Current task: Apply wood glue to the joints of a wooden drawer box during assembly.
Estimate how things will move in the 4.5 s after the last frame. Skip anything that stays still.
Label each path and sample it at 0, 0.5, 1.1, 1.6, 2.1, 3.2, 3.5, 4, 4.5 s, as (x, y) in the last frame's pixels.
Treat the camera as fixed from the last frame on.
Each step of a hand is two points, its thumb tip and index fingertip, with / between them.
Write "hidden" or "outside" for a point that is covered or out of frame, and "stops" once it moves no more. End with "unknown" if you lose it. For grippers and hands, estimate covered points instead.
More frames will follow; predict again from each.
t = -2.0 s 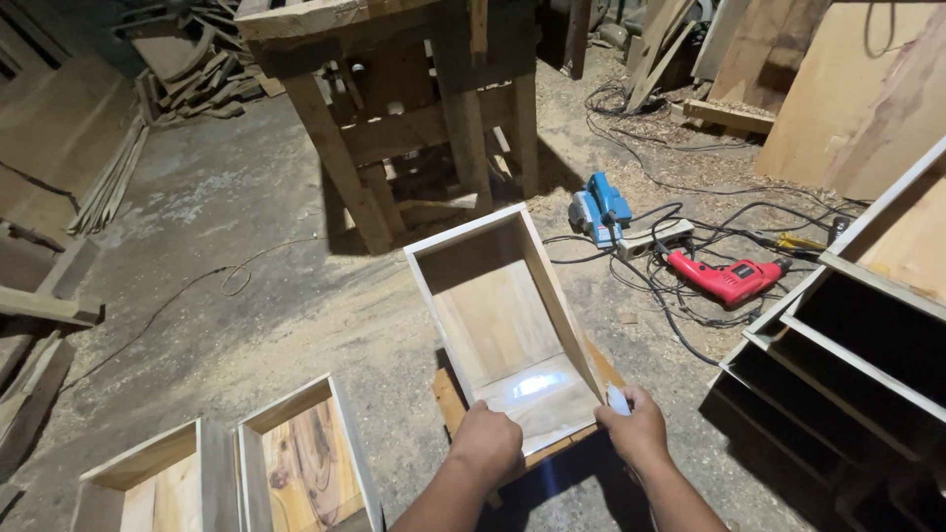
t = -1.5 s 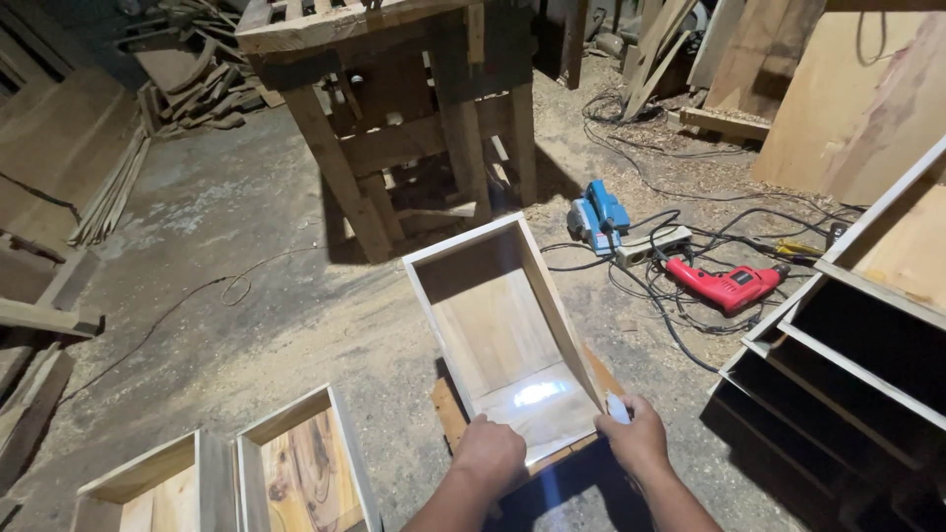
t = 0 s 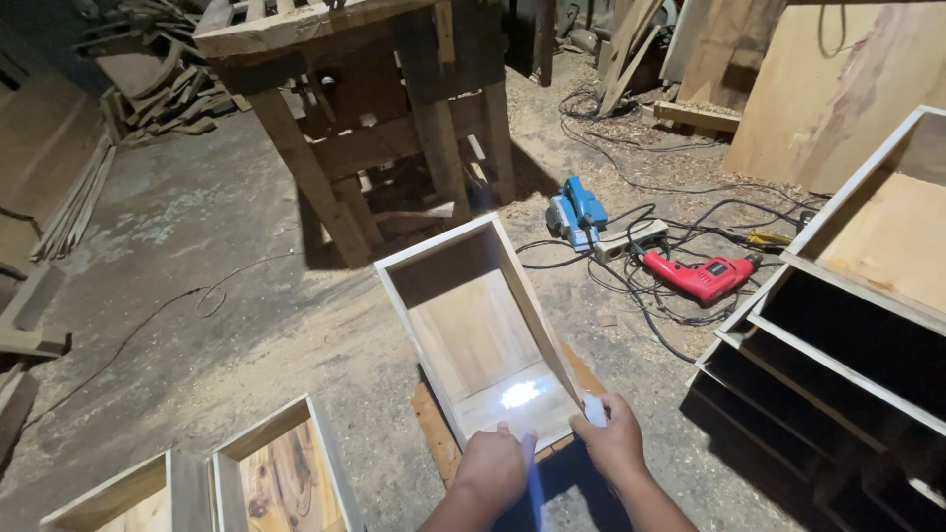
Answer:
left hand: (522, 453)/(520, 440) (470, 448)/(454, 444) (479, 457)/(474, 447) (481, 465)/(469, 462) (484, 478)/(468, 475) (477, 476)/(467, 476) (491, 469)/(477, 470) (489, 467)/(478, 466) (497, 469)/(478, 467)

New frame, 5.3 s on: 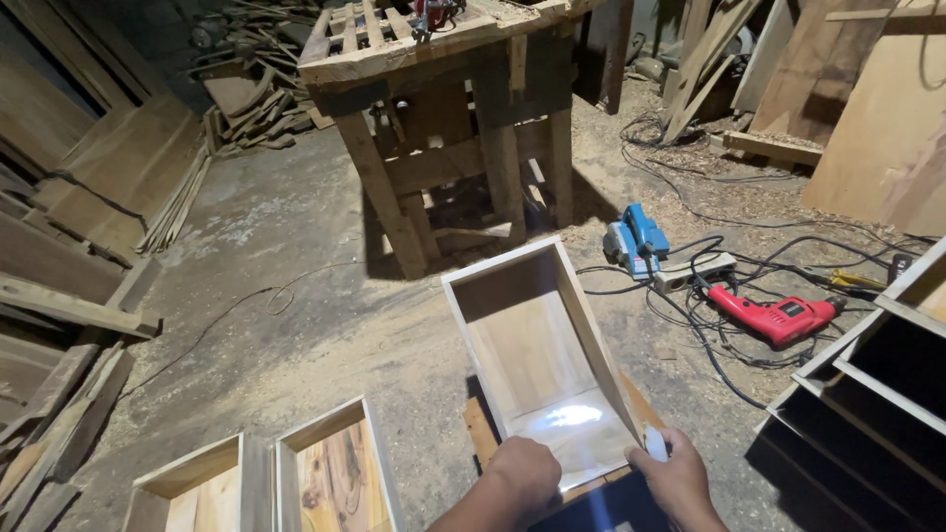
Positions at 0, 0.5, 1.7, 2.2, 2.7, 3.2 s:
left hand: (551, 499)/(530, 490) (547, 498)/(528, 493) (545, 432)/(539, 433) (540, 411)/(536, 401) (544, 418)/(549, 403) (576, 464)/(577, 454)

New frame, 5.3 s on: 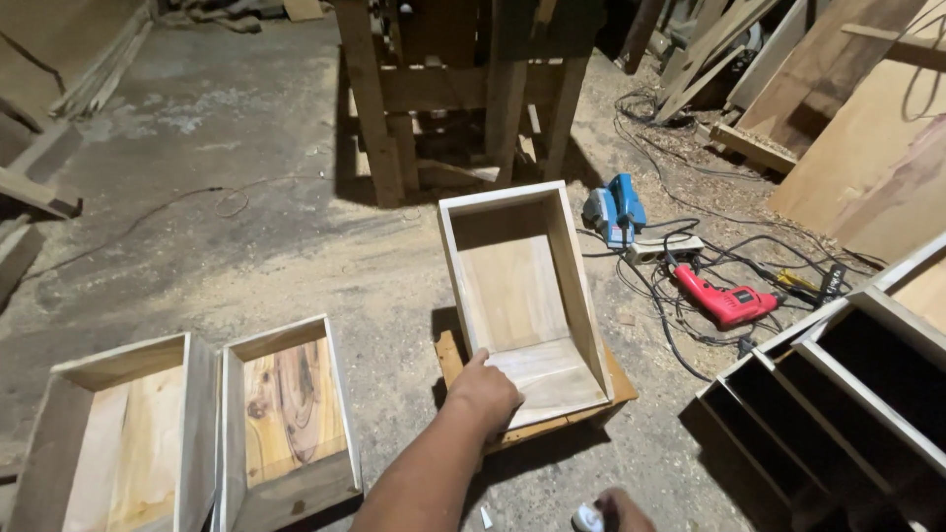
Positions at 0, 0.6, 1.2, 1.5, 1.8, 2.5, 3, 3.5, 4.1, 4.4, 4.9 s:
left hand: (494, 415)/(499, 411) (496, 395)/(488, 398) (487, 392)/(478, 395) (488, 393)/(477, 394) (489, 390)/(477, 394) (488, 398)/(476, 395) (490, 392)/(477, 392) (491, 392)/(480, 392) (489, 397)/(477, 394) (495, 387)/(485, 389) (495, 389)/(487, 390)
right hand: (604, 521)/(596, 509) (519, 438)/(515, 430) (507, 434)/(518, 431) (502, 435)/(516, 433) (507, 438)/(517, 435) (509, 428)/(514, 421) (500, 433)/(513, 410) (493, 430)/(506, 405) (507, 436)/(515, 417) (500, 435)/(515, 404) (499, 430)/(514, 401)

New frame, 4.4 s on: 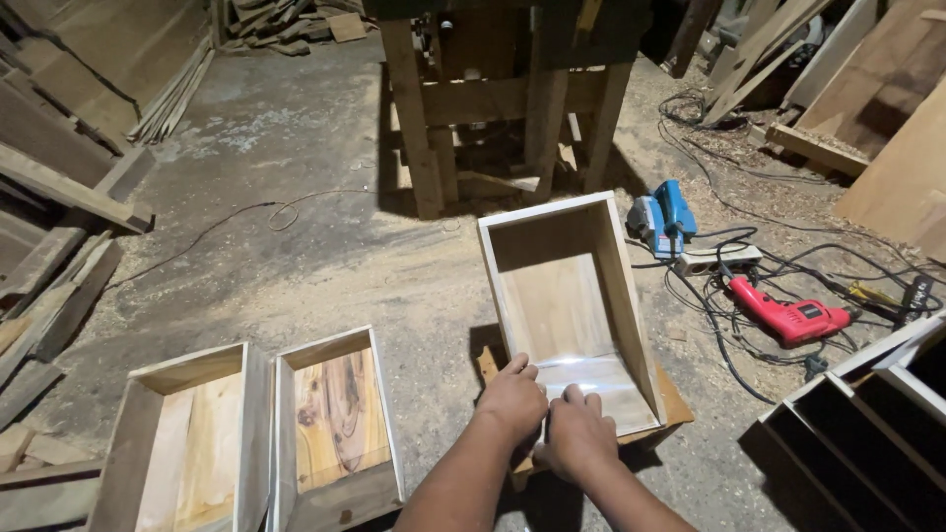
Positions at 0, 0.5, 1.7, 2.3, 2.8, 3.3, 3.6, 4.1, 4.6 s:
small white glue bottle: hidden hidden hidden hidden hidden outside outside (596, 513) (576, 483)
left hand: (537, 404)/(526, 406) (537, 407)/(528, 408) (525, 434)/(520, 419) (530, 437)/(522, 428) (529, 434)/(530, 438) (530, 443)/(529, 440) (533, 442)/(534, 442) stops
right hand: (542, 455)/(558, 423) (541, 450)/(556, 420) (555, 450)/(560, 442) (554, 446)/(562, 443) unknown

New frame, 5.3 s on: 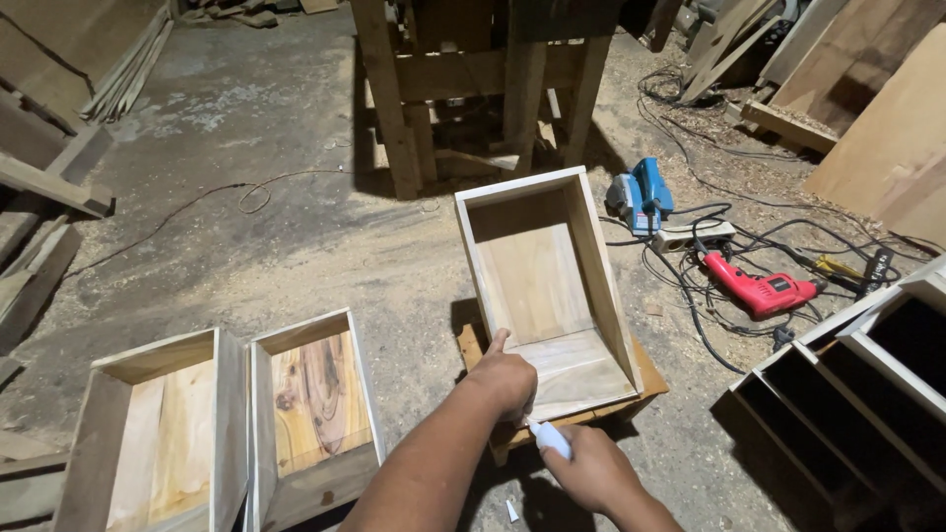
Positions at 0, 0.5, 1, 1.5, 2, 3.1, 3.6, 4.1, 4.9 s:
small white glue bottle: (551, 439) (551, 436) (551, 436) (553, 437) (576, 444) (567, 408) (567, 410) stops
left hand: (508, 415)/(517, 413) (510, 413)/(518, 415) (513, 405)/(518, 412) (512, 410)/(519, 412) (516, 410)/(520, 412) (527, 402)/(522, 402) (528, 405)/(518, 406) (530, 428)/(514, 419) (519, 430)/(518, 425)
right hand: (553, 455)/(553, 459) (552, 452)/(555, 465) (552, 450)/(560, 463) (555, 451)/(559, 463) (577, 461)/(566, 455) (545, 425)/(553, 419) (542, 424)/(552, 421) (541, 424)/(559, 413) (539, 425)/(554, 419)

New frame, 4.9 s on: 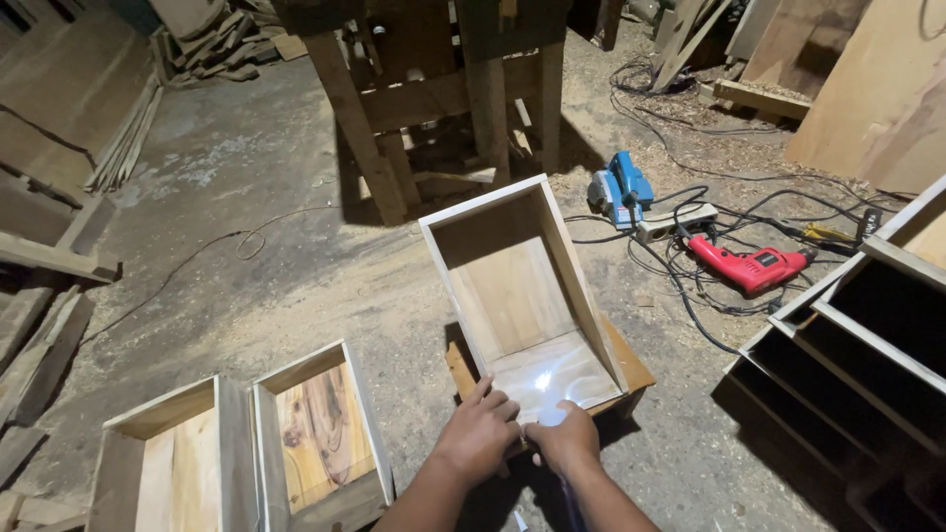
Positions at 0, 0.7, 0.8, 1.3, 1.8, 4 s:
small white glue bottle: (551, 417) (561, 410) (565, 408) (672, 488) (689, 458) (688, 442)
wooden drawer box: (516, 300) (522, 302) (523, 300) (525, 305) (524, 307) (534, 314)
left hand: (511, 438)/(510, 434) (511, 447)/(510, 426) (510, 447)/(510, 427) (530, 442)/(523, 434) (561, 446)/(565, 409) (573, 406)/(565, 371)
right hand: (530, 430)/(545, 423) (538, 428)/(558, 411) (543, 425)/(560, 412) (646, 475)/(665, 471) (669, 451)/(679, 456) (673, 419)/(685, 442)

